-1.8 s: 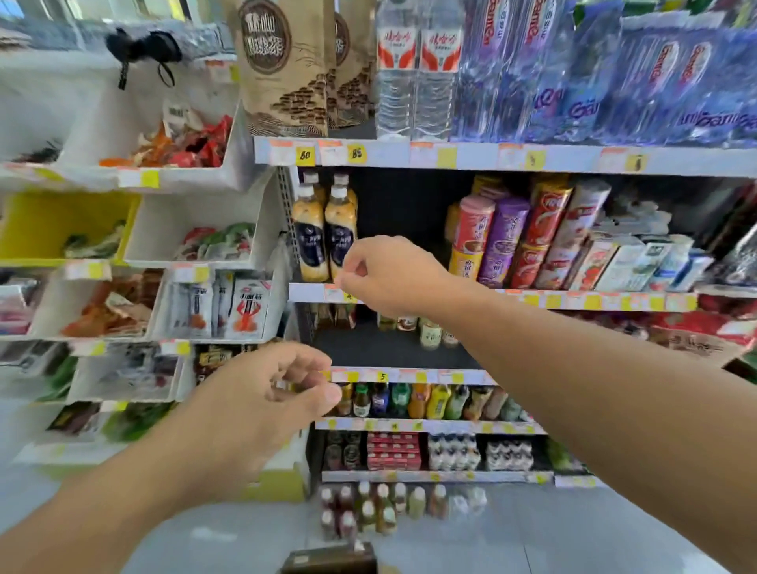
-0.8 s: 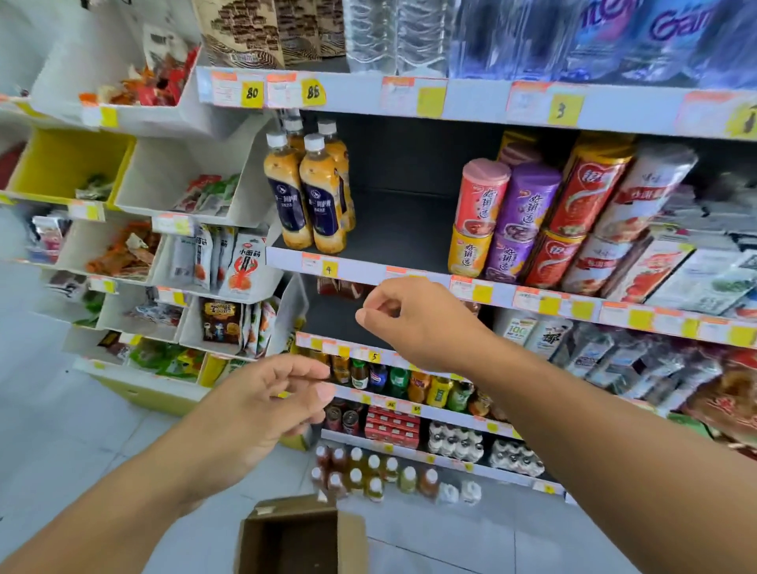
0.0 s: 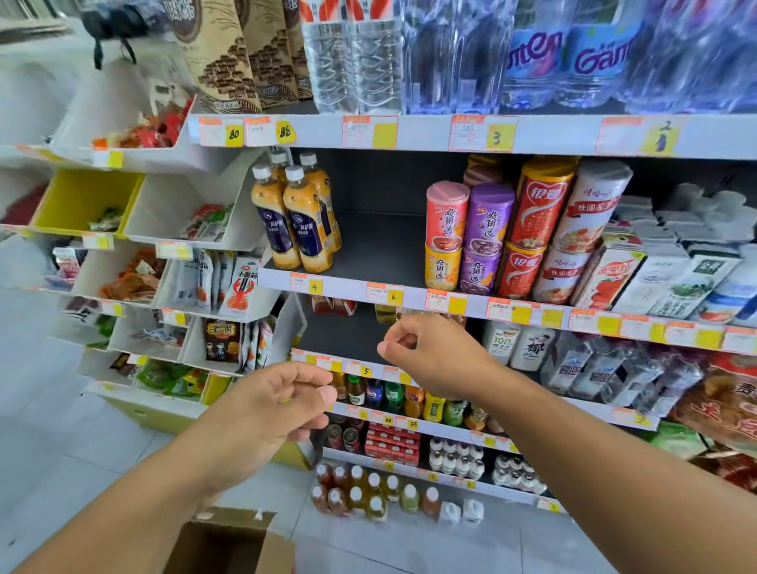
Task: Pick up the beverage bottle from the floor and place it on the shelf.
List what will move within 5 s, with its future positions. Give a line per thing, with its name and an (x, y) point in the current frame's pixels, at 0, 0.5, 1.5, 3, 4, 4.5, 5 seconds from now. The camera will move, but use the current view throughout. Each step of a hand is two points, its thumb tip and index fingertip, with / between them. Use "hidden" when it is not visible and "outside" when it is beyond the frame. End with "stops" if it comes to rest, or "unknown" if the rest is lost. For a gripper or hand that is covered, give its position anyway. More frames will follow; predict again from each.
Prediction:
gold and red energy drink bottle: (319, 498) (319, 498) (319, 498) (289, 454) (298, 388) (319, 336) (328, 320)
left hand: (329, 395)/(333, 386) (315, 399)/(321, 389) (314, 490)/(314, 492) (284, 440)/(283, 437) (318, 405)/(303, 382) (323, 349)/(318, 329) (326, 344)/(324, 318)
right hand: (377, 339)/(383, 344) (380, 365)/(383, 374) (334, 477)/(333, 482) (283, 463)/(290, 446) (287, 390)/(308, 354) (313, 342)/(331, 318) (326, 319)/(342, 302)

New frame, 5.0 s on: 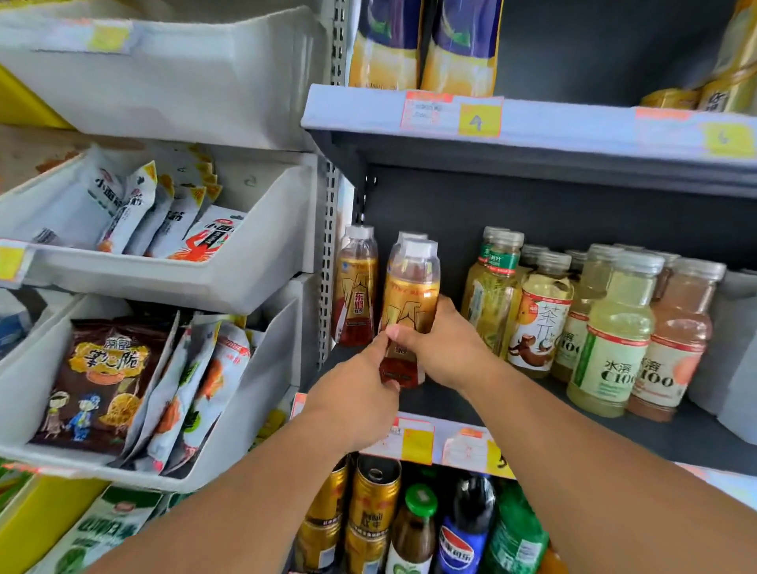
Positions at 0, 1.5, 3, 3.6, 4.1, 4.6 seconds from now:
gold and red energy drink bottle: (408, 312) hidden (387, 348) stops
gold and red energy drink bottle: hidden outside outside (353, 375) (357, 298) (368, 294)
left hand: (394, 378)/(391, 316) outside outside outside (333, 398)/(318, 337) (368, 378)/(354, 338)
right hand: (390, 324)/(421, 298) outside outside/(305, 531) (293, 454)/(333, 357) (318, 297)/(355, 249) (347, 292)/(383, 251)

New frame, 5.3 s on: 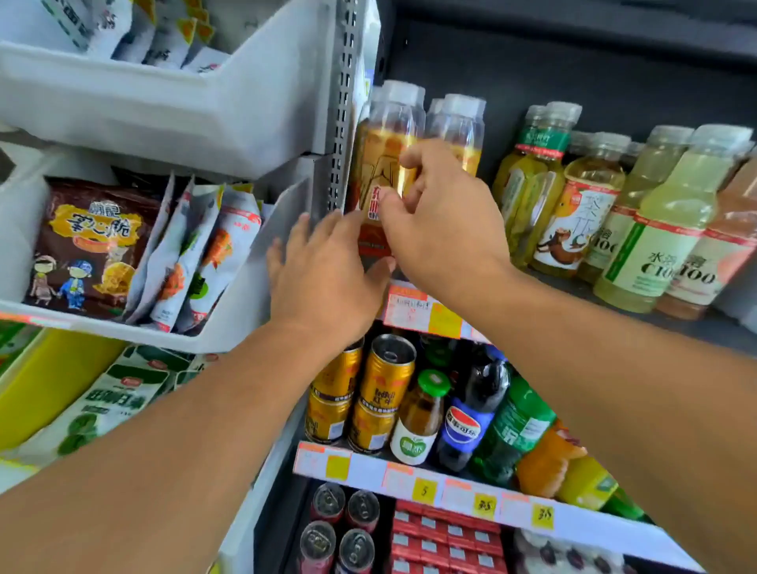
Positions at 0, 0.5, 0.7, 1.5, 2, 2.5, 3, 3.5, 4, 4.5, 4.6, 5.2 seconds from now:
gold and red energy drink bottle: (386, 166) hidden hidden hidden (407, 90) stops
gold and red energy drink bottle: outside outside outside outside (367, 538) (401, 443) (467, 127) (392, 171) (384, 173) (399, 156) stops
left hand: (390, 254)/(368, 220) outside/(308, 568) outside outside/(300, 570) (331, 570)/(360, 545) (363, 466)/(384, 439) (455, 194)/(445, 175) (369, 216)/(393, 197) (364, 225)/(362, 194) (345, 368)/(352, 354) (320, 468)/(328, 463) outside
right hand: (383, 182)/(395, 161) outside outside outside (370, 490)/(388, 427) (371, 457)/(415, 306) (439, 124)/(478, 68) (362, 165)/(407, 120) (362, 164)/(416, 122) (366, 313)/(374, 309) (345, 450)/(345, 461) outside

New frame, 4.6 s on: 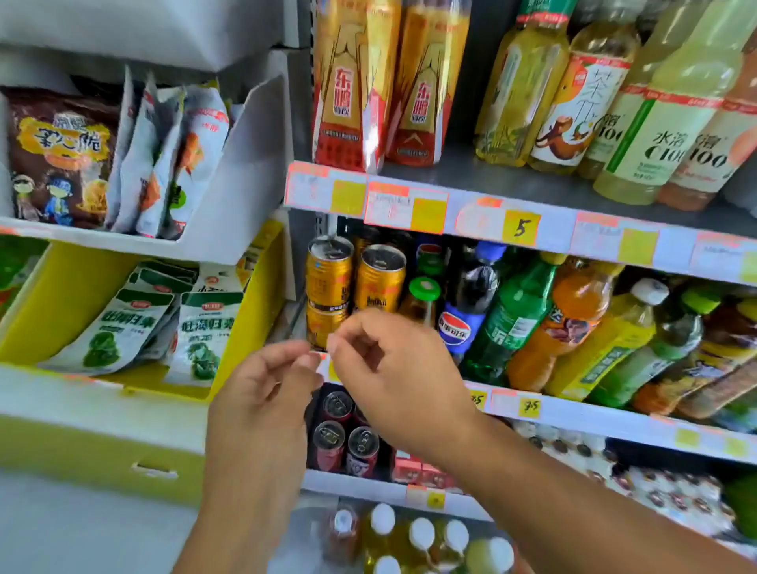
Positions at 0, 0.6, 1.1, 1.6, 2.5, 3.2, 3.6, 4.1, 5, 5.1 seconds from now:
gold and red energy drink bottle: (342, 533) (330, 533) (324, 539) (299, 444) (321, 245) (455, 45) (442, 61) stops
green-collared jasmine tea bottle: (386, 566) (386, 566) (386, 566) (386, 566) hidden hidden hidden hidden outside outside
left hand: (310, 356)/(316, 350) (290, 474)/(295, 468) (284, 473)/(286, 468) (321, 490)/(299, 426) (414, 434)/(327, 306) (448, 158)/(422, 89) (450, 161)/(418, 82) (439, 183)/(449, 146) (355, 491)/(368, 483) (351, 487)/(361, 476)
right hand: (331, 337)/(332, 348) (326, 539)/(333, 513) (325, 541)/(337, 506) (314, 408)/(311, 369) (285, 311)/(311, 217) (425, 67)/(451, 32) (411, 82)/(456, 46) (464, 105)/(492, 76) outside/(386, 549) outside/(388, 548)

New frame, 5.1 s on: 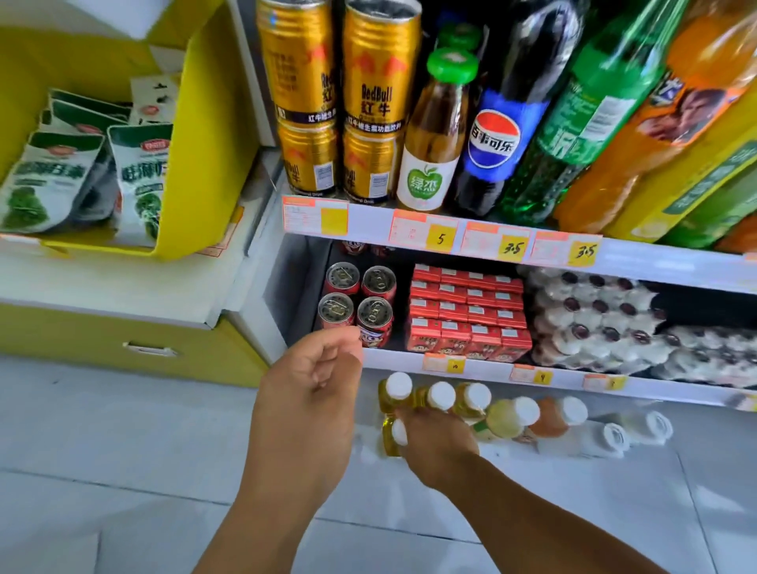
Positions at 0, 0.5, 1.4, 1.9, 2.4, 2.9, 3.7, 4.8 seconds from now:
green-collared jasmine tea bottle: (396, 436) (391, 427) hidden hidden hidden outside outside outside
left hand: (357, 349)/(368, 335) (368, 326)/(375, 327) unknown
right hand: (417, 442)/(406, 411) (390, 415)/(402, 382) unknown

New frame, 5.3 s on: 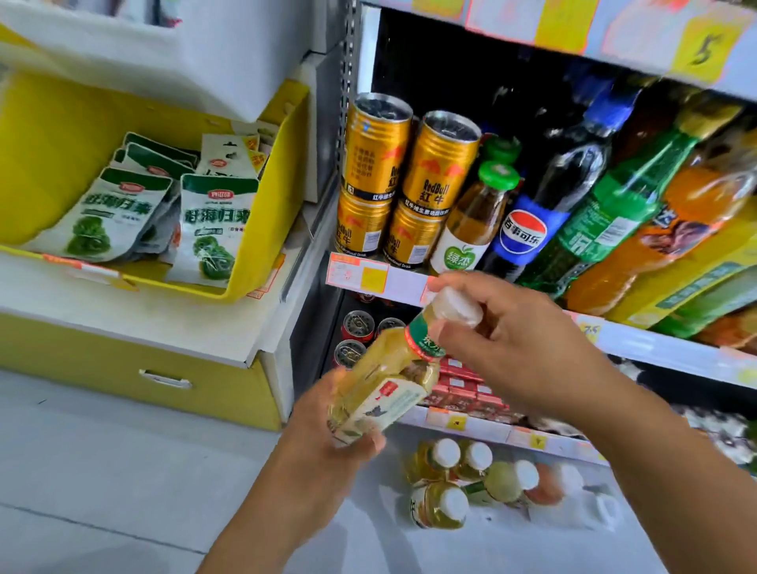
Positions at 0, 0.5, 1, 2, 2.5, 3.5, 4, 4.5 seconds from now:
green-collared jasmine tea bottle: (396, 373) (474, 263) outside outside outside stops
green-collared jasmine tea bottle: (434, 459) (434, 459) (434, 459) (434, 459) (434, 459) (436, 458) (539, 348) outside
left hand: (383, 434)/(376, 389) (532, 371)/(460, 291) outside outside (451, 399)/(456, 371) (441, 422)/(430, 391) (516, 430)/(490, 334) outside
right hand: (435, 322)/(423, 289) (591, 178)/(599, 76) outside outside (521, 354)/(513, 364) (444, 459)/(446, 433) (622, 300)/(633, 281) unknown

